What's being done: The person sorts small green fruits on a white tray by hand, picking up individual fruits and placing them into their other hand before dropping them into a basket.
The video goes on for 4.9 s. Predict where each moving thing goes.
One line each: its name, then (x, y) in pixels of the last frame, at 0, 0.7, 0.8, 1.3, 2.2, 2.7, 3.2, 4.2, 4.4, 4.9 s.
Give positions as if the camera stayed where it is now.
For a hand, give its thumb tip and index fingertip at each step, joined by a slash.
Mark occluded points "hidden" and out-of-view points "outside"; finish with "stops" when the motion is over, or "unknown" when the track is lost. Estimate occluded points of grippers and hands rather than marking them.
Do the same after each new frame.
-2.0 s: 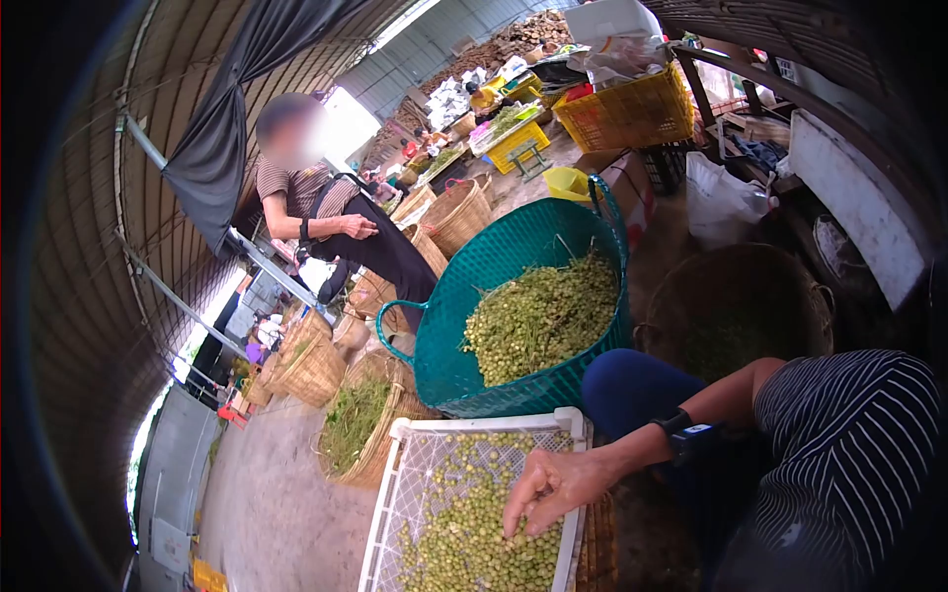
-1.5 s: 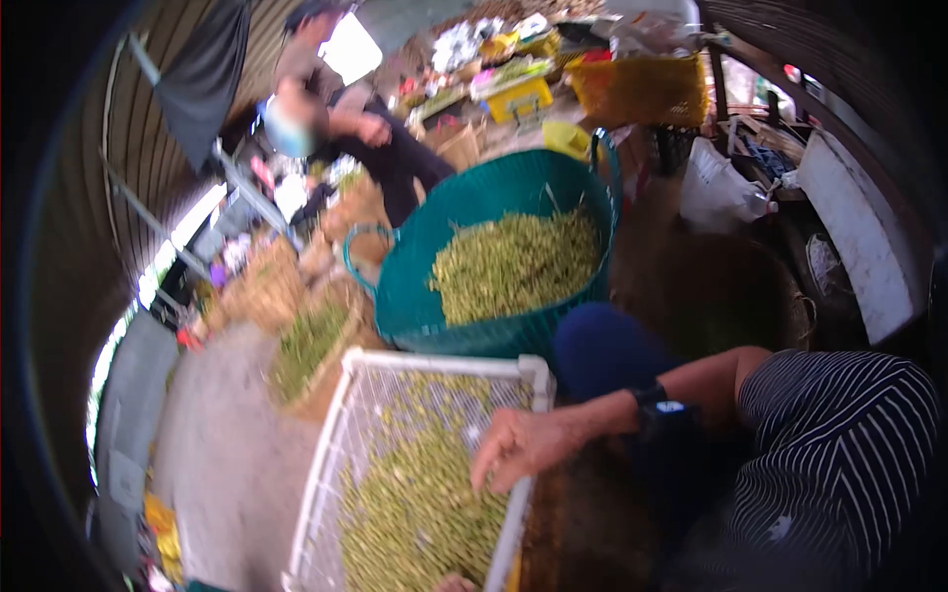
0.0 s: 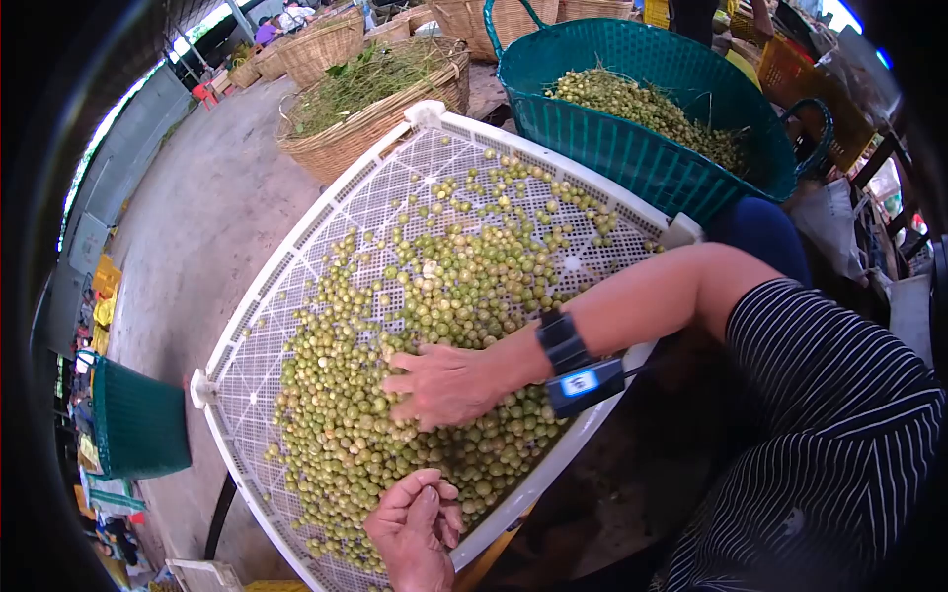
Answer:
handful of small green fruits: hidden hidden hidden hidden (410, 502) (404, 507) (418, 515) stops
left hand: (428, 487)/(436, 474) (433, 491)/(438, 477) (433, 489)/(438, 475) (434, 489)/(440, 475) (386, 482)/(403, 474) (374, 484)/(399, 492) (403, 486)/(404, 470) (405, 487)/(412, 476) (403, 489)/(409, 477) (402, 495)/(406, 479)
right hand: (425, 423)/(410, 405) (374, 293)/(378, 297) (378, 289)/(380, 290) (377, 304)/(380, 305) (377, 433)/(379, 437) (398, 465)/(398, 462) (445, 378)/(447, 364) (495, 290)/(482, 289) (510, 285)/(502, 277) (511, 317)/(513, 314)

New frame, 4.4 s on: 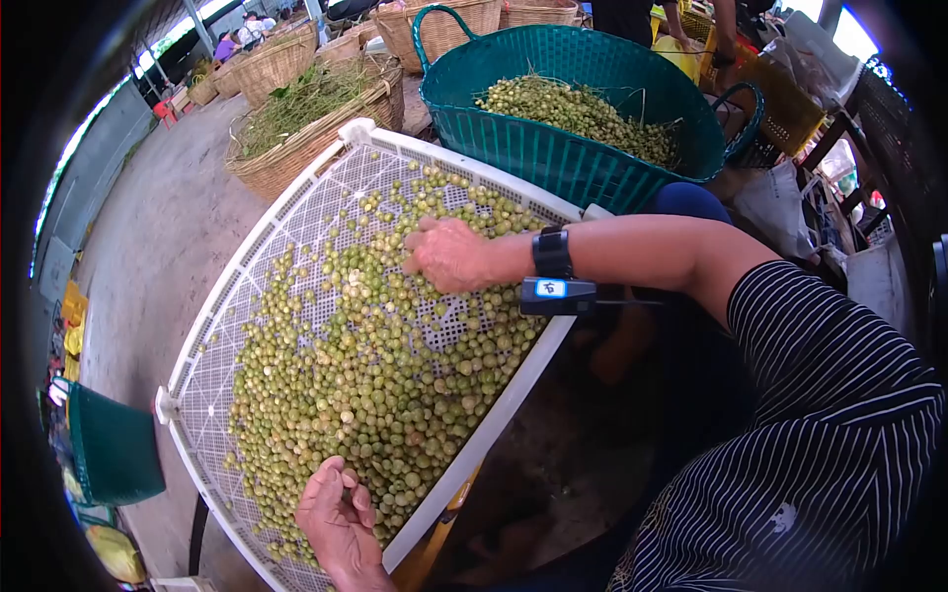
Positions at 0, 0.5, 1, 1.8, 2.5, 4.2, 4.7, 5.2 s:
right hand: (425, 283)/(418, 277) (424, 313)/(427, 310) (384, 291)/(384, 293) (407, 339)/(406, 335) (400, 337)/(398, 333) unknown

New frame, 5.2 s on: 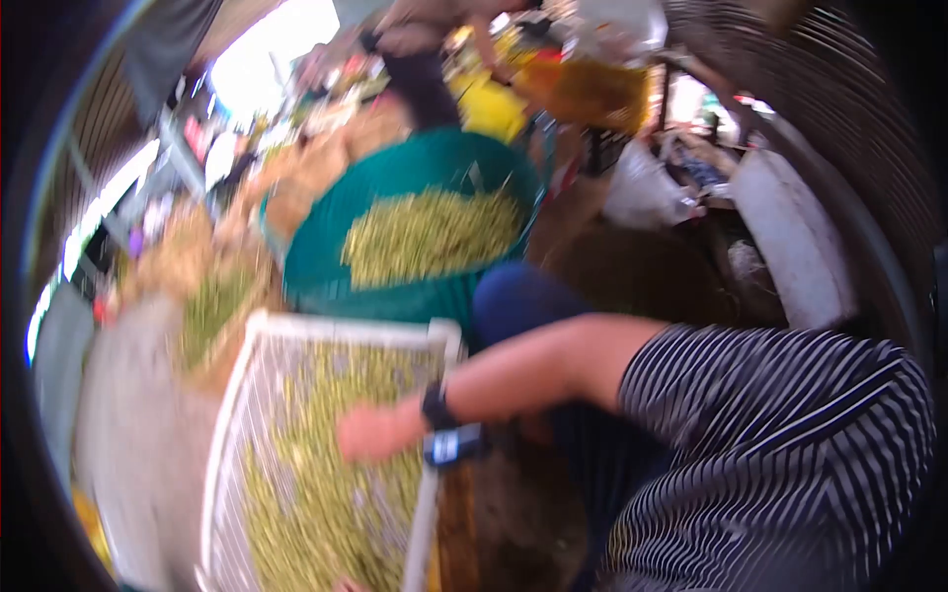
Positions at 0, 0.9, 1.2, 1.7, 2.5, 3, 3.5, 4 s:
left hand: (338, 587)/(342, 578) outside/(323, 588) (327, 587)/(329, 583) (327, 586)/(330, 582) (338, 574)/(342, 569) (339, 576)/(343, 573) (341, 575)/(345, 571) (346, 571)/(352, 568)
right hand: (362, 455)/(359, 448) (362, 436)/(360, 434) (353, 457)/(355, 449) (371, 432)/(371, 430) (392, 473)/(400, 470) (378, 424)/(376, 422) (365, 445)/(365, 441) (352, 466)/(356, 464)

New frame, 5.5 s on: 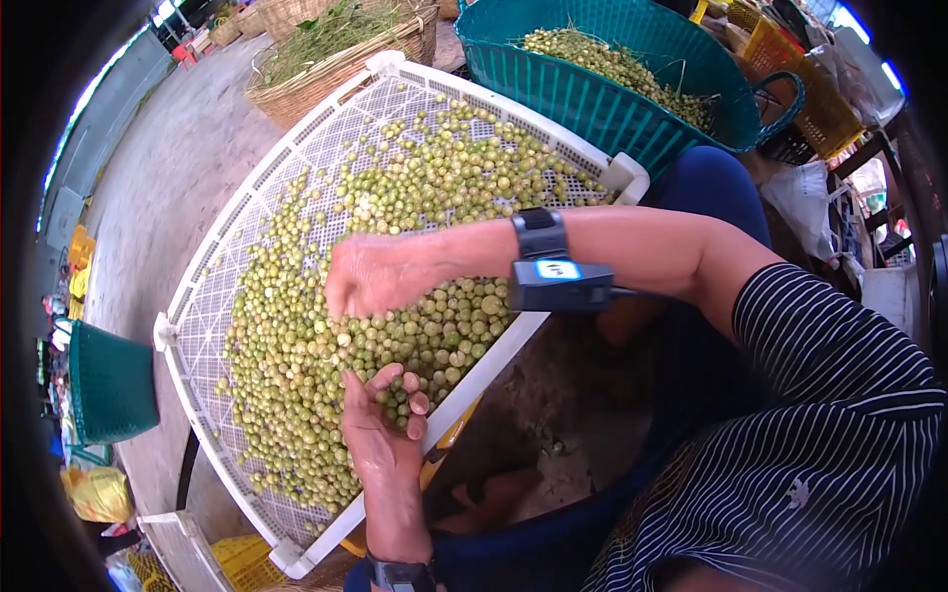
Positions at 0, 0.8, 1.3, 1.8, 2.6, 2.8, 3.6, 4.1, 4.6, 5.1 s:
handful of small green fruits: (394, 403) (397, 451) (411, 450) (300, 463) (247, 473) (253, 469) (259, 467) (290, 449) (309, 436) (300, 441)
left hand: (352, 370)/(392, 371) (375, 405)/(398, 408) (417, 431)/(419, 416) (266, 423)/(280, 418) (209, 443)/(226, 433) (216, 441)/(233, 430) (223, 439)/(239, 429) (255, 415)/(275, 411) (275, 401)/(294, 400) (265, 406)/(284, 405)

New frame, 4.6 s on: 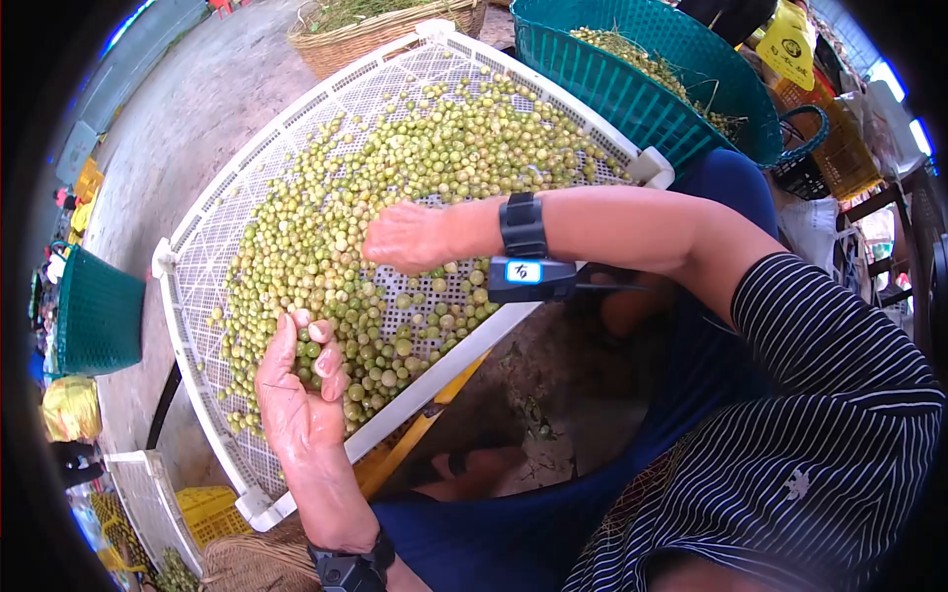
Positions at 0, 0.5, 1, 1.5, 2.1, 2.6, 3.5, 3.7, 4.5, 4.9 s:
handful of small green fruits: (308, 361) (297, 366) (295, 366) (309, 370) (247, 382) (252, 380) (281, 376) (247, 380) (170, 441) (177, 438)
left hand: (279, 316)/(300, 319) (267, 321)/(288, 323) (265, 323)/(288, 323) (256, 320)/(282, 318) (215, 345)/(232, 340) (220, 343)/(238, 340) (235, 329)/(264, 318) (221, 341)/(237, 339) (142, 418)/(152, 403) (148, 414)/(159, 397)
right hand: (392, 252)/(399, 251) (382, 293)/(383, 288) (376, 254)/(380, 254) (274, 344)/(287, 332) (391, 276)/(378, 273) (379, 336)/(384, 331) (264, 336)/(275, 325) (336, 363)/(342, 358) (337, 282)/(338, 296) (326, 347)/(327, 346)

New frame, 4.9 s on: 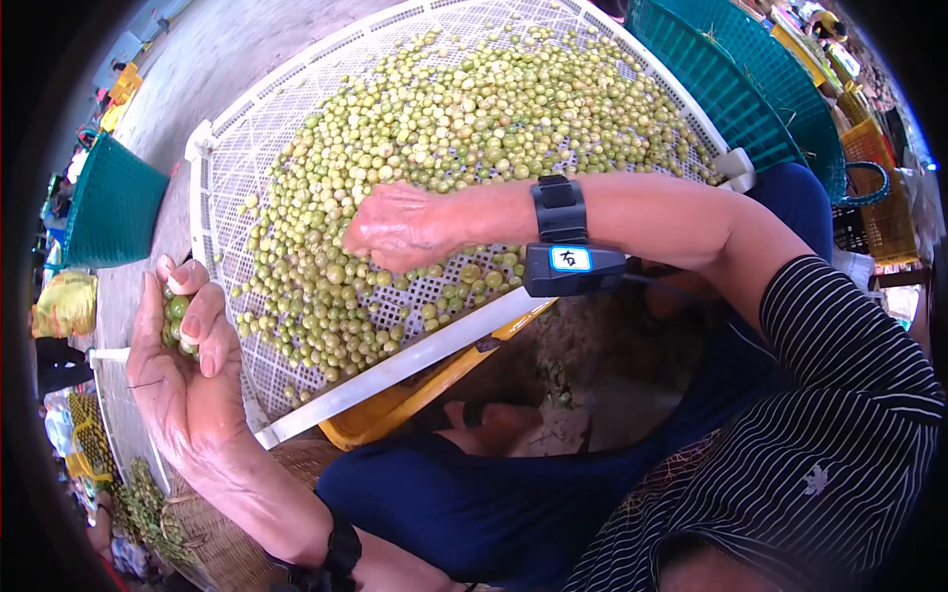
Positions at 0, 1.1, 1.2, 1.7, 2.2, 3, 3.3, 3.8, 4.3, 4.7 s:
handful of small green fruits: (179, 321) (206, 304) (235, 285) (207, 305) (191, 317) (221, 296) (253, 297) (199, 313) (201, 309) (207, 306)
left hand: (148, 284)/(170, 262) (165, 259)/(197, 243) (178, 243)/(219, 224) (176, 256)/(193, 246) (155, 270)/(176, 255) (178, 252)/(208, 249) (191, 247)/(218, 230) (172, 267)/(184, 255) (173, 264)/(190, 251) (180, 259)/(198, 245)
right hand: (385, 250)/(386, 250) (306, 204)/(328, 211) (233, 219)/(252, 216) (333, 289)/(317, 270) (447, 164)/(435, 162) (275, 189)/(275, 193) (220, 215)/(225, 225) (391, 268)/(369, 256) (482, 136)/(479, 137) (415, 125)/(426, 130)

